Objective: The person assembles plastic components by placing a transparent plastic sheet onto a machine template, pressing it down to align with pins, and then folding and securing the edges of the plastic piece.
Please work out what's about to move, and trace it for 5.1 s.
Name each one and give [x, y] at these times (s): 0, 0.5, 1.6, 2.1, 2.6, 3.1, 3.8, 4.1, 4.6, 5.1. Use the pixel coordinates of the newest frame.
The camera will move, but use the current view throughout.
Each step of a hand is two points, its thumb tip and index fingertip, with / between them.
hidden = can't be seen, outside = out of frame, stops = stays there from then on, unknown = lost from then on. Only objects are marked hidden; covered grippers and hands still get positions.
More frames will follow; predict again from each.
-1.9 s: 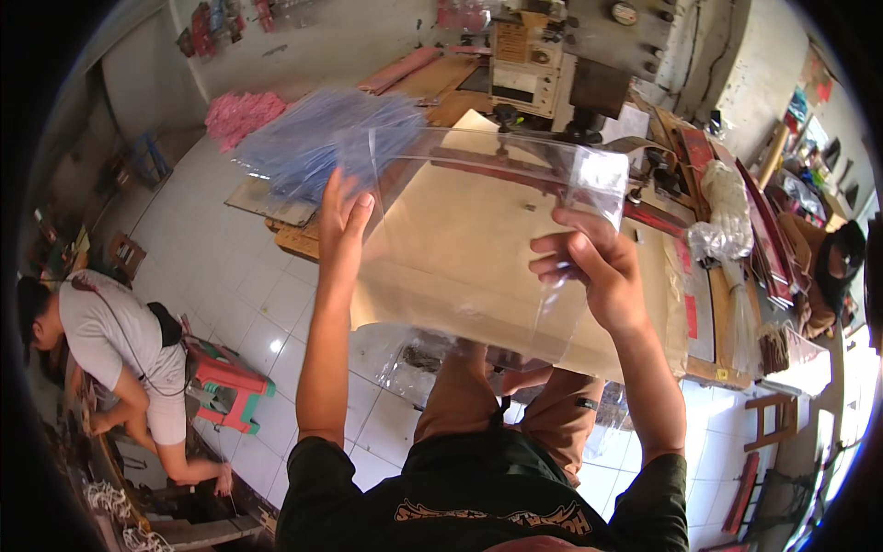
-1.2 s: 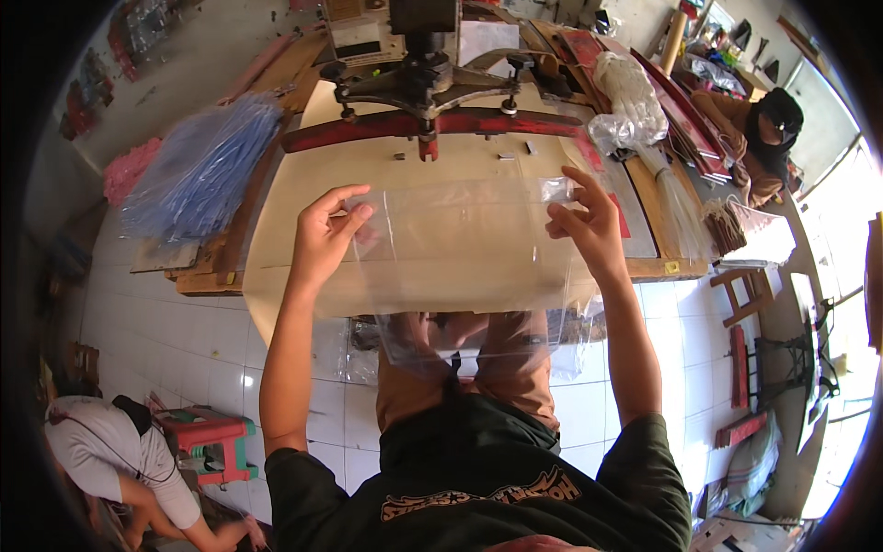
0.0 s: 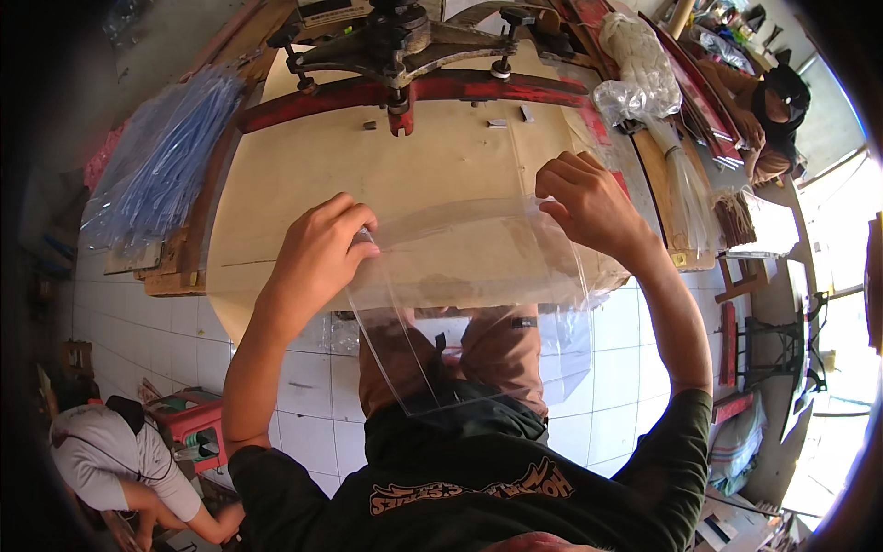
transparent plastic sleeve: [472, 297] [466, 298] [458, 293] [460, 293] [464, 293] [467, 305] [465, 304] [463, 313] [543, 376] [503, 283]
left hand: [370, 249]/[366, 230] [367, 237]/[365, 226] [365, 259]/[373, 246] [368, 261]/[374, 245] [368, 257]/[384, 227] [374, 262]/[376, 255] [381, 268]/[370, 259] [382, 275]/[370, 237] [573, 271]/[574, 131] [287, 332]/[427, 193]
right hand: [550, 210]/[543, 192] [543, 207]/[535, 198] [561, 233]/[553, 225] [556, 237]/[548, 225] [554, 213]/[548, 198] [564, 218]/[555, 196] [559, 233]/[554, 224] [598, 274]/[599, 238] [580, 330]/[575, 304] [638, 166]/[632, 169]

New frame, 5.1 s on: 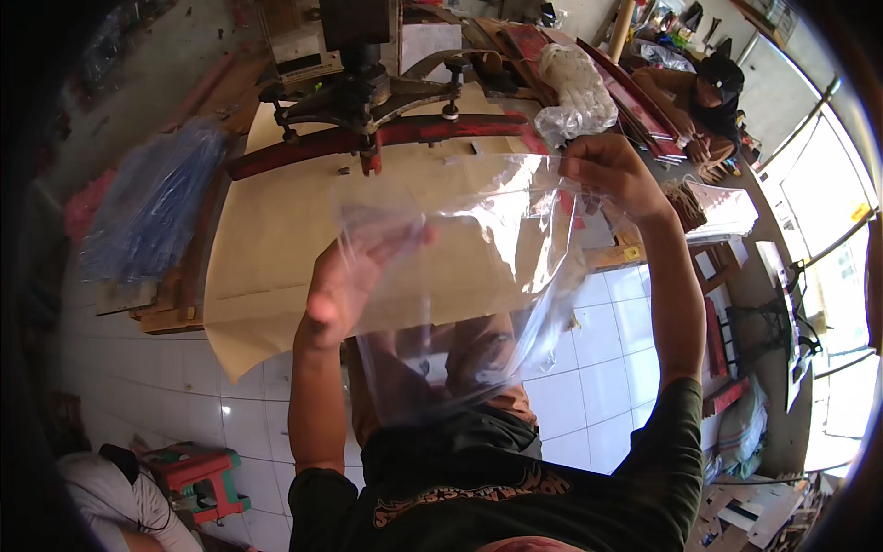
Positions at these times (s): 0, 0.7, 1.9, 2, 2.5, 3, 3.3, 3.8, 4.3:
transparent plastic sleeve: [462, 276] [453, 316] [456, 306] [457, 305] [452, 307] [450, 311] [450, 316] [445, 314] [443, 315]
left hand: [293, 313]/[395, 209] [375, 317]/[365, 264] [335, 324]/[333, 309] [335, 325]/[333, 308] [333, 332]/[305, 293] [343, 318]/[302, 280] [344, 325]/[330, 296] [346, 325]/[339, 303] [369, 317]/[352, 298]
right hand: [565, 171]/[562, 175] [539, 227]/[538, 239] [555, 281]/[546, 270] [558, 282]/[546, 267] [556, 281]/[561, 242] [536, 267]/[546, 234] [544, 270]/[542, 263] [546, 264]/[547, 247] [550, 258]/[553, 242]

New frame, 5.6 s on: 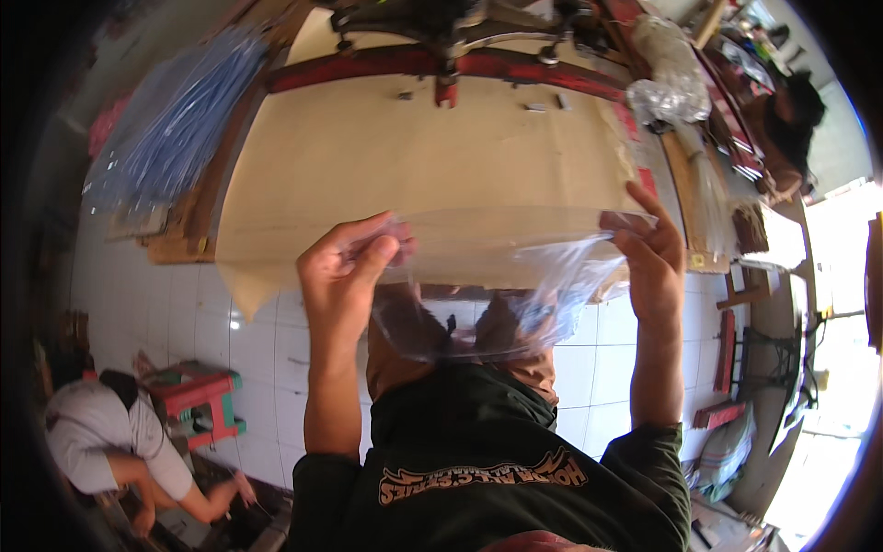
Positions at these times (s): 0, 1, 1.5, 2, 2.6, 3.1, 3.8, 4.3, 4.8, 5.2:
transparent plastic sleeve: [490, 279] [479, 254] [390, 241] [410, 153] [416, 227] [430, 278] [418, 271] [420, 257] [300, 242] [308, 138]
left hand: [390, 239]/[389, 215] [344, 199]/[344, 173] [406, 99]/[454, 79] [573, 330]/[623, 280] [357, 379]/[363, 363] [363, 380]/[366, 371] [369, 378]/[368, 365] [354, 388]/[356, 376] [209, 376]/[219, 363] [229, 218]/[237, 216]
right hand: [623, 235]/[626, 188] [620, 231]/[618, 207] [509, 307]/[497, 288] [400, 363]/[393, 355] [375, 390]/[364, 380] [568, 312]/[531, 304] [535, 301]/[526, 297] [555, 315]/[539, 324] [440, 259]/[429, 273] [433, 143]/[418, 155]

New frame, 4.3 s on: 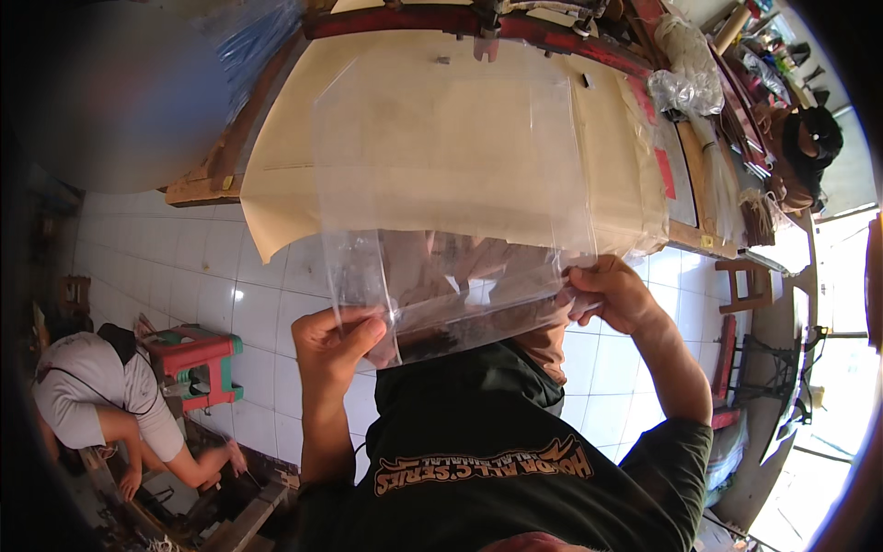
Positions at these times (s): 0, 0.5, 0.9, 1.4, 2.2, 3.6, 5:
transparent plastic sleeve: [453, 200] [343, 166] [355, 82] [437, 64] [475, 58] [491, 38] [496, 44]
left hand: [374, 325]/[376, 314] [225, 294]/[237, 285] [269, 145]/[275, 146] [355, 80]/[358, 86] [399, 62]/[398, 68] [424, 58]/[410, 47] [417, 50]/[410, 50]
right hand: [576, 271]/[559, 280] [474, 199]/[461, 214] [471, 102]/[455, 112] [533, 78]/[517, 84] [554, 80]/[542, 82] [583, 80]/[579, 73] [584, 78]/[590, 76]

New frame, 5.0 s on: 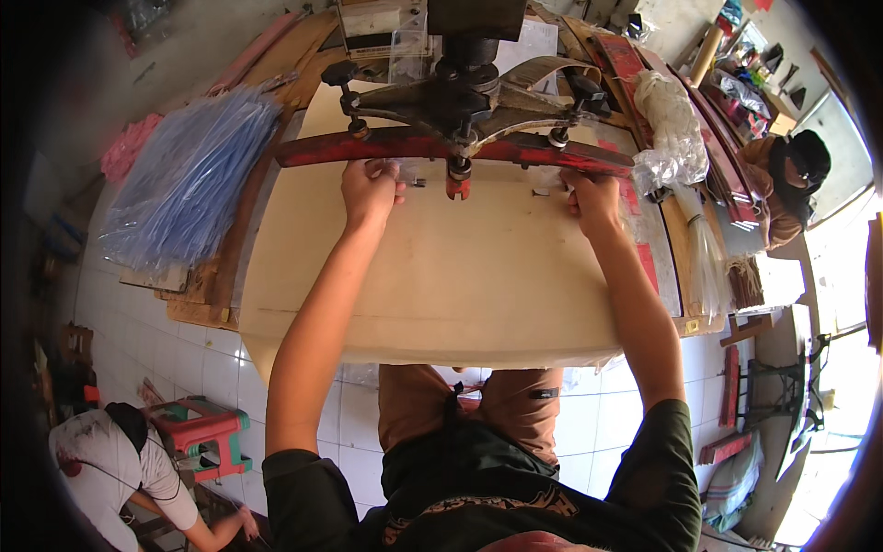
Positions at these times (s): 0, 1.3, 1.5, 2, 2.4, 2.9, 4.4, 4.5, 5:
left hand: [392, 164]/[386, 162] [419, 205]/[400, 168] [419, 205]/[402, 168] [419, 209]/[407, 174] [414, 211]/[402, 173] stops
right hand: [563, 172]/[569, 168] [537, 209]/[554, 173] [526, 216]/[546, 180] [521, 215]/[541, 179] [530, 217]/[543, 183] [534, 217]/[546, 182] [526, 228]/[554, 193] stops

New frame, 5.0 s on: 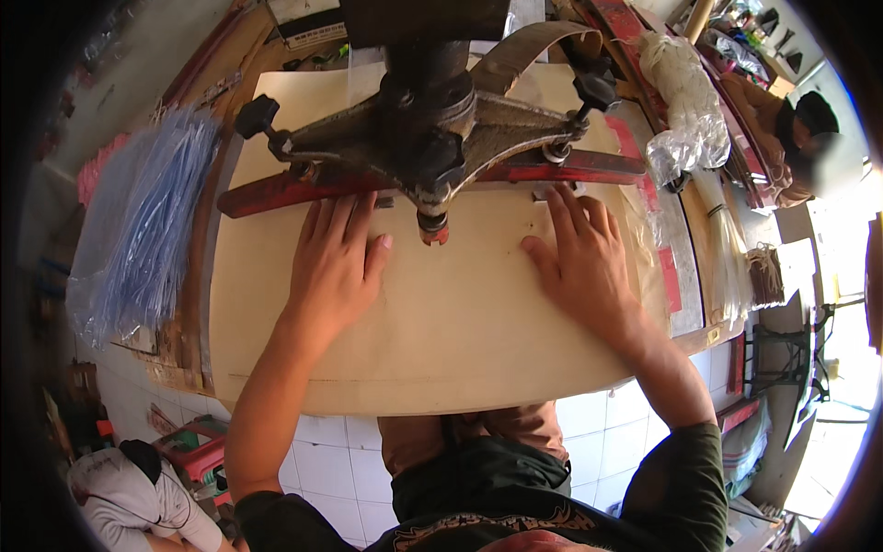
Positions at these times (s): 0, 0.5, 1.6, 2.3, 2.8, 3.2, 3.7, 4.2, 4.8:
right hand: [534, 240]/[559, 190] [523, 222]/[538, 177] [526, 225]/[541, 183] [525, 225]/[535, 185] stops

